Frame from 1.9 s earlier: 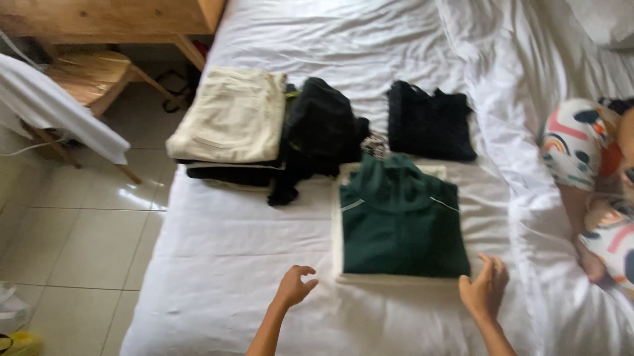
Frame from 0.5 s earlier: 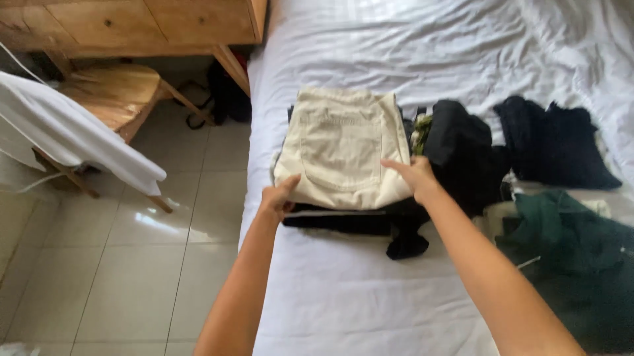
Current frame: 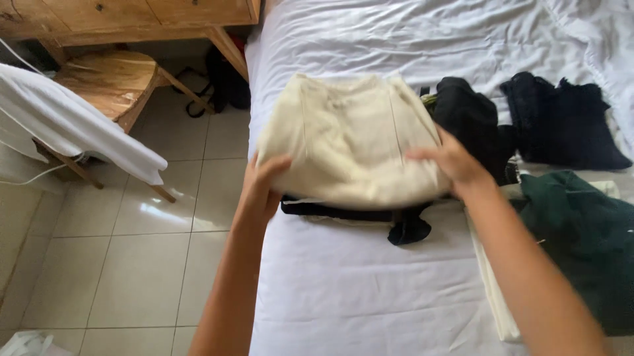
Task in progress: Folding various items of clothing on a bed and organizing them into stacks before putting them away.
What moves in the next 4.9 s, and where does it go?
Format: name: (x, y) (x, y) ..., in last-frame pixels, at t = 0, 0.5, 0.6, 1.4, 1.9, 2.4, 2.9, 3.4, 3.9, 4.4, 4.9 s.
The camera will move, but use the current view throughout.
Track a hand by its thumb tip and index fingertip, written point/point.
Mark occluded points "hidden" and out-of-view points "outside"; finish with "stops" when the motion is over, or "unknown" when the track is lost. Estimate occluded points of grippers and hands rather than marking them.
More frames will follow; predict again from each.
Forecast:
cream folded jeans: (349, 143) (393, 319) (398, 331) (400, 313) (400, 304) stops
green zip jacket bundle: (580, 247) (580, 247) (580, 247) (580, 247) (580, 247) (580, 247) (570, 262) outside outside outside outside
off-white square-folded garment: (492, 282) (492, 282) (492, 282) (492, 282) (492, 282) (492, 282) (492, 282) (492, 282) (492, 282) (492, 282) (565, 265)
left hand: (290, 162)/(277, 139) (298, 346)/(293, 308) (304, 353)/(298, 316) outside outside/(432, 352) (522, 307)/(507, 313) (551, 265)/(508, 260) outside/(618, 288) outside (509, 288)/(467, 278) (577, 288)/(558, 272)
right hand: (392, 161)/(406, 125) (476, 350)/(463, 304) outside/(464, 316) outside/(474, 341) (599, 349)/(605, 346) outside outside/(622, 254) outside outside outside (600, 266)/(595, 247)

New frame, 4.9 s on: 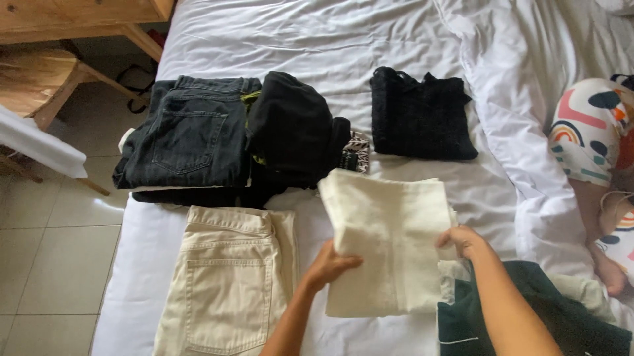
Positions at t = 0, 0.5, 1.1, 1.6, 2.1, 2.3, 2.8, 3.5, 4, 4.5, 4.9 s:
off-white square-folded garment: (388, 245) (329, 195) (251, 280) (258, 283) stops
black folded jeans: (186, 135) (186, 135) (186, 135) (186, 135) (186, 135) (186, 135) (185, 136) (126, 92) (109, 204) (212, 290) (218, 296)
left hand: (362, 263)/(358, 249) (258, 249)/(254, 226) (174, 304)/(174, 300) (187, 308)/(155, 269) (198, 300)/(175, 266) (166, 253)/(141, 231) (140, 164)/(148, 184) (1, 80)/(12, 85) outside (151, 350)/(139, 325) outside/(141, 337)
right hand: (433, 247)/(442, 231) (393, 220)/(401, 192) (303, 270)/(320, 262) (248, 289)/(269, 263) (259, 287)/(277, 260) (268, 247)/(287, 232) (229, 156)/(248, 175) (179, 73)/(209, 81) (214, 201)/(245, 175) (272, 330)/(298, 290) (284, 340)/(293, 311)

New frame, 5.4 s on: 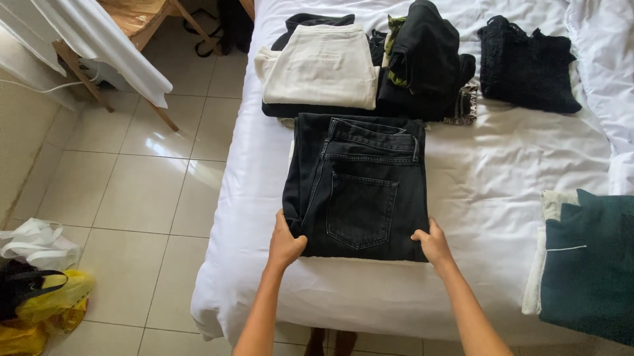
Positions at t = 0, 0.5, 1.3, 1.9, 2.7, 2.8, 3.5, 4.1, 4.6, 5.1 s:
black folded jeans: (357, 190) (357, 183) (354, 179) (355, 180) (359, 162) (362, 161) (462, 167) (496, 141) stops
white folded trousers: (320, 67) (320, 67) (320, 67) (320, 67) (320, 67) (320, 67) (320, 67) (320, 67) (323, 69) (314, 39)
left hand: (303, 239)/(285, 209) (298, 223)/(293, 226) (300, 257)/(294, 236) (298, 235)/(297, 243) (318, 184)/(303, 176) (316, 178)/(308, 176) (400, 176)/(390, 176) (340, 159)/(326, 154) (281, 100)/(276, 111) (265, 21)/(261, 27)
right hand: (410, 236)/(416, 215) (412, 236)/(418, 219) (414, 234)/(414, 225) (414, 237)/(418, 227) (404, 180)/(405, 180) (405, 179)/(404, 181) (497, 199)/(494, 197) (452, 134)/(480, 110) (361, 92)/(376, 106) (364, 39)/(378, 45)

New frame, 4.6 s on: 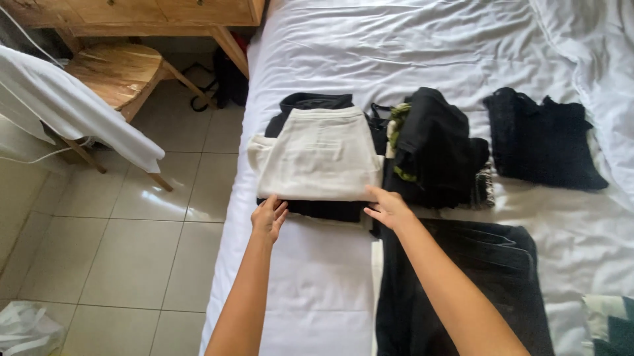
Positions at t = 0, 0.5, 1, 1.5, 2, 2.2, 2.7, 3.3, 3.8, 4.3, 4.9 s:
white folded trousers: (320, 156) (308, 140) (462, 257) (468, 308) (475, 310) (498, 347) outside outside outside (478, 313) (473, 312)
left hand: (275, 192)/(270, 200) (253, 138)/(250, 133) (375, 303)/(368, 278) outside/(369, 332) outside outside (398, 330)/(382, 322) (415, 340)/(411, 313) outside (443, 348)/(428, 338) (404, 323)/(401, 333)
right hand: (363, 185)/(380, 192) (365, 146)/(379, 143) (559, 304)/(546, 287) (529, 304)/(534, 280) (507, 278)/(498, 255) (594, 345)/(561, 336) outside outside outside (513, 254)/(511, 241) outside/(555, 341)

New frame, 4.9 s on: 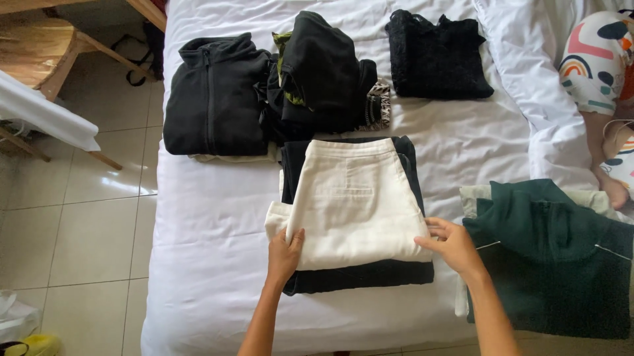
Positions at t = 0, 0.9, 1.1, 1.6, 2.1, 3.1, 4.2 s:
white folded trousers: (355, 208) (358, 214) (359, 221) (358, 223) (354, 215) stops
left hand: (300, 228)/(302, 238) (307, 244)/(295, 231) (301, 250)/(291, 235) (268, 258)/(257, 251) (305, 269)/(286, 257) (356, 241)/(325, 203) (214, 231)/(201, 211)
right hand: (414, 238)/(420, 219) (419, 253)/(422, 263) (420, 262)/(434, 272) (418, 267)/(438, 250) (318, 247)/(328, 216) (383, 227)/(407, 200) (254, 145)/(268, 140)

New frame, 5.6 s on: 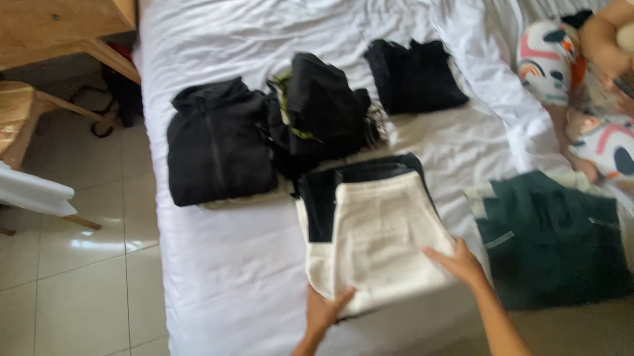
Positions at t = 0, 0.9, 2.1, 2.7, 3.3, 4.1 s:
black folded jeans: (321, 203) (325, 204) (327, 202) (323, 196) (282, 214) hidden
white folded trousers: (384, 245) (391, 243) (397, 242) (396, 242) (394, 321) outside
left hand: (351, 290)/(320, 274) (345, 303)/(340, 316) (349, 265)/(341, 261) (345, 248)/(347, 242) (250, 344)/(283, 315) outside
right hand: (424, 250)/(455, 237) (440, 246)/(451, 247) (444, 231)/(436, 238) (452, 235)/(439, 215) (502, 322)/(490, 269) unknown

